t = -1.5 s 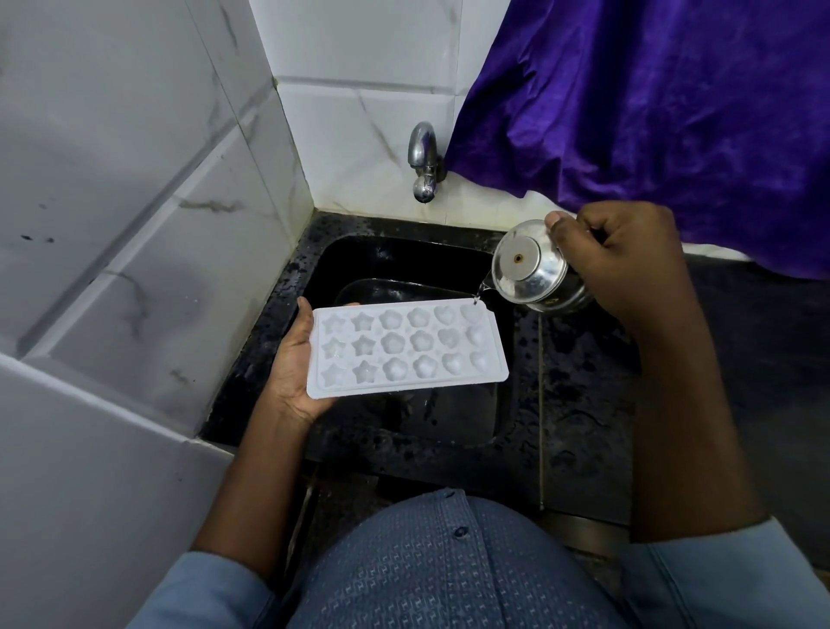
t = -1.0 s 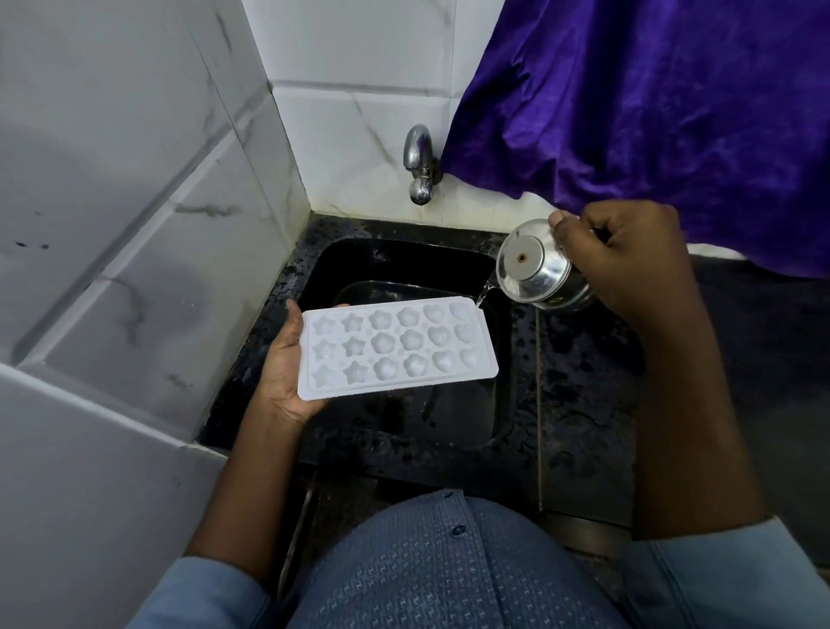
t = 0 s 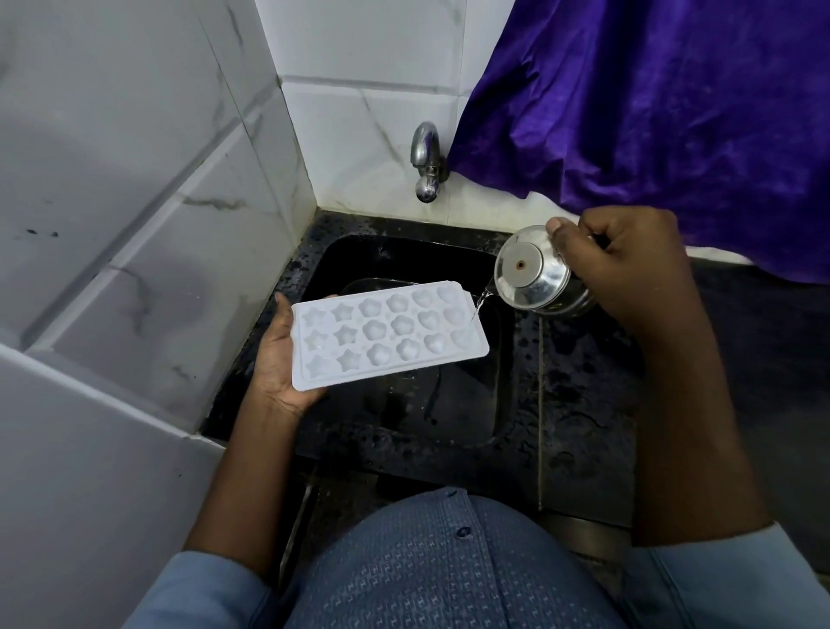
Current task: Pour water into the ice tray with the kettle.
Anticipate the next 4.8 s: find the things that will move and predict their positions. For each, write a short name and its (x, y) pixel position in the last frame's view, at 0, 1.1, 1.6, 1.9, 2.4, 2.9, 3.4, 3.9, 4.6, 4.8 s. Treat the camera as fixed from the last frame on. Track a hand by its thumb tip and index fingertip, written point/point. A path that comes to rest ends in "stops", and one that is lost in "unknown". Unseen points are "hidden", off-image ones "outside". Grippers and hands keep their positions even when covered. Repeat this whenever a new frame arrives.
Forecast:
white ice tray: (388, 333) (395, 335) (407, 337) (412, 337) (419, 335) (436, 328) (439, 328) (456, 325) (460, 325) (465, 325)
small steel kettle: (542, 272) (516, 272) (506, 280) (502, 282) (500, 277) (487, 275) (492, 272) (478, 273) (478, 273) (469, 276)
left hand: (294, 295)/(348, 304) (296, 294)/(353, 301) (306, 294)/(364, 303) (313, 295)/(369, 303) (320, 290)/(376, 300) (335, 283)/(400, 293) (338, 281)/(403, 292) (353, 279)/(423, 291) (356, 280)/(424, 293) (364, 277)/(427, 294)
right hand: (554, 222)/(588, 269) (526, 219)/(560, 268) (514, 225)/(559, 273) (511, 229)/(554, 276) (508, 225)/(548, 271) (494, 223)/(543, 268) (499, 218)/(547, 265) (487, 219)/(535, 264) (486, 222)/(530, 268) (475, 223)/(521, 268)

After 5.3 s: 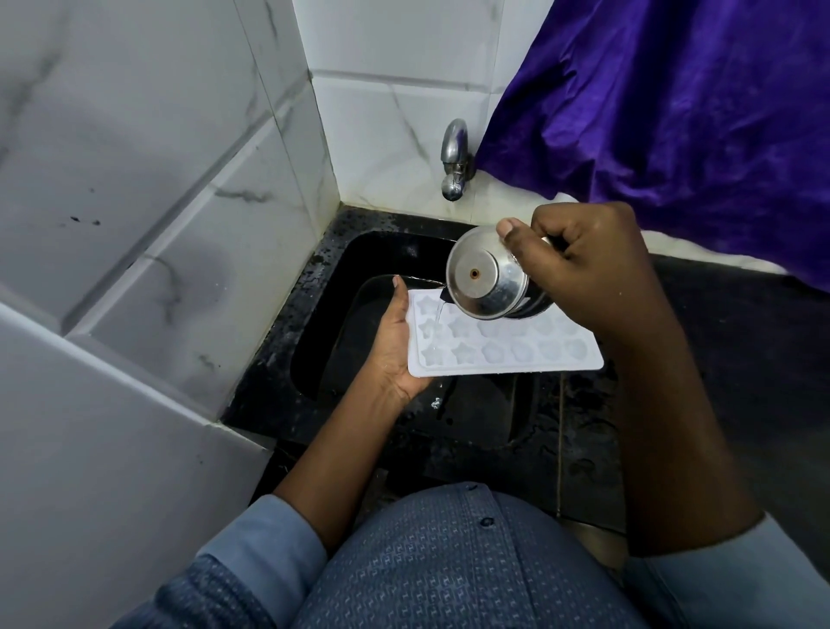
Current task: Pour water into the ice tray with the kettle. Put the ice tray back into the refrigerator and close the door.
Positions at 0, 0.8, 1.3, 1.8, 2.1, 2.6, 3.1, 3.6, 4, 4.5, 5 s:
white ice tray: (503, 331) (500, 333) (488, 345) (512, 355) (531, 360) (543, 371) (553, 366) (523, 387) (465, 399) (385, 454) outside
small steel kettle: (497, 274) (512, 278) (618, 271) (654, 296) (624, 304) (600, 315) (600, 315) (600, 315) (600, 315) (600, 315) hidden
left hand: (407, 276)/(485, 290) (401, 278)/(470, 296) (400, 288)/(454, 307) (433, 291)/(481, 312) (456, 295)/(502, 316) (470, 303)/(515, 326) (478, 300)/(521, 321) (430, 323)/(493, 347) (354, 347)/(418, 360) (240, 471)/(320, 438) outside
right hand: (507, 222)/(554, 268) (537, 220)/(571, 270) (670, 223)/(674, 252) (715, 275)/(713, 295) (660, 292)/(665, 298) (631, 302)/(632, 310) (655, 338)/(645, 340) (629, 351)/(585, 359) (563, 343)/(517, 359) (445, 352)/(415, 383) (337, 482)/(324, 516)

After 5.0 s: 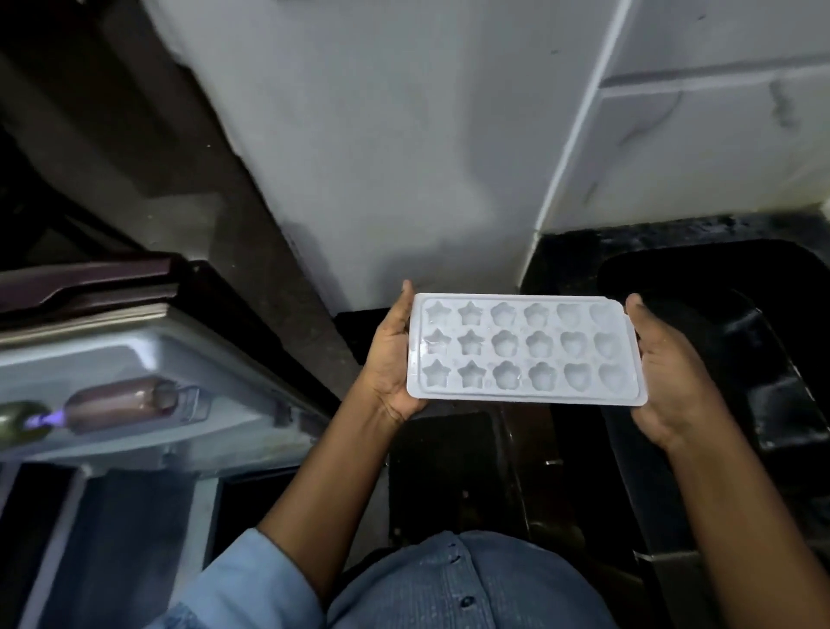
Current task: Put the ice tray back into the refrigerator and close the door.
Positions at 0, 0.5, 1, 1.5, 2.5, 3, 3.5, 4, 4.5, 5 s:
white ice tray: (524, 348) (323, 431) (127, 589) outside outside outside outside outside outside outside
left hand: (419, 285)/(485, 310) (203, 405)/(292, 399) outside/(107, 559) outside outside outside outside outside outside outside
right hand: (629, 299)/(583, 312) (412, 328)/(395, 340) (214, 401)/(207, 426) (70, 533)/(73, 537) outside outside outside outside outside outside

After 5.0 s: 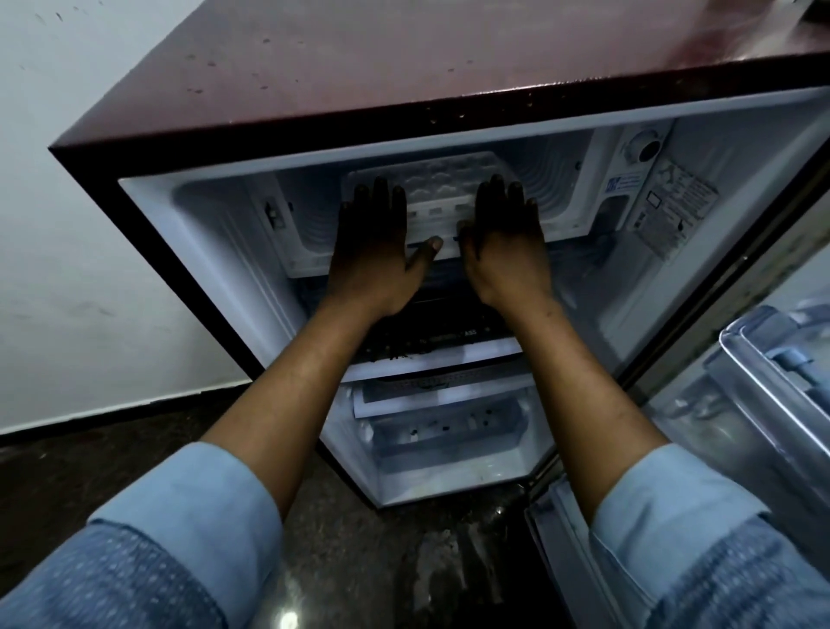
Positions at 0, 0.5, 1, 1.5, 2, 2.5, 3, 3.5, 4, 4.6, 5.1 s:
maroon refrigerator door: (752, 441) (752, 441) (752, 441) (752, 441) (778, 544) (704, 539) (598, 486) (573, 418) (560, 396) (565, 385) (539, 356)
left hand: (433, 240)/(394, 187) (457, 328)/(415, 262) outside/(812, 281) unknown
right hand: (467, 224)/(493, 183) (484, 327)/(518, 274) unknown

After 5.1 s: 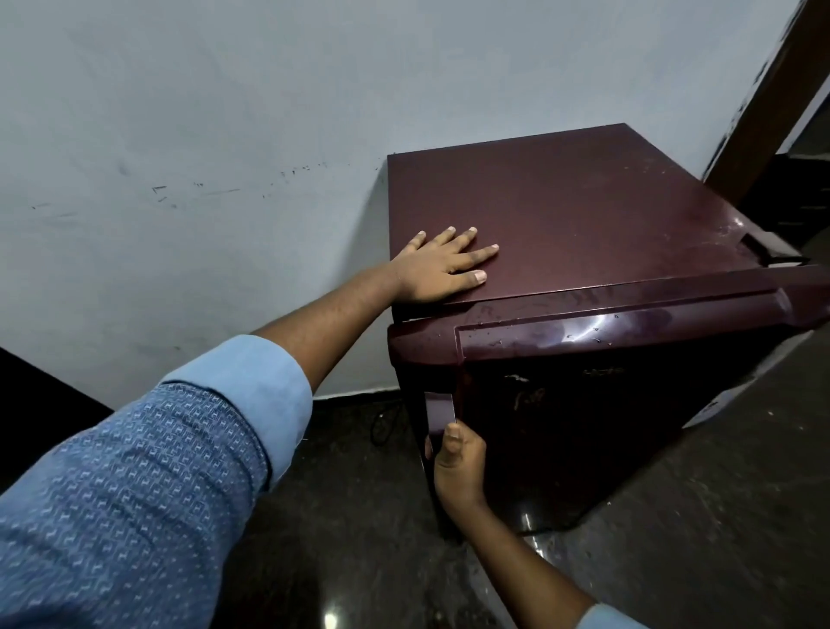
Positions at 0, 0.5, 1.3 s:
maroon refrigerator door: (590, 402) (586, 410) (600, 416)
left hand: (481, 271)/(491, 245) (482, 270)/(493, 243) (529, 286)/(477, 250)
right hand: (451, 413)/(428, 441) (453, 415)/(452, 445) (571, 274)/(580, 257)

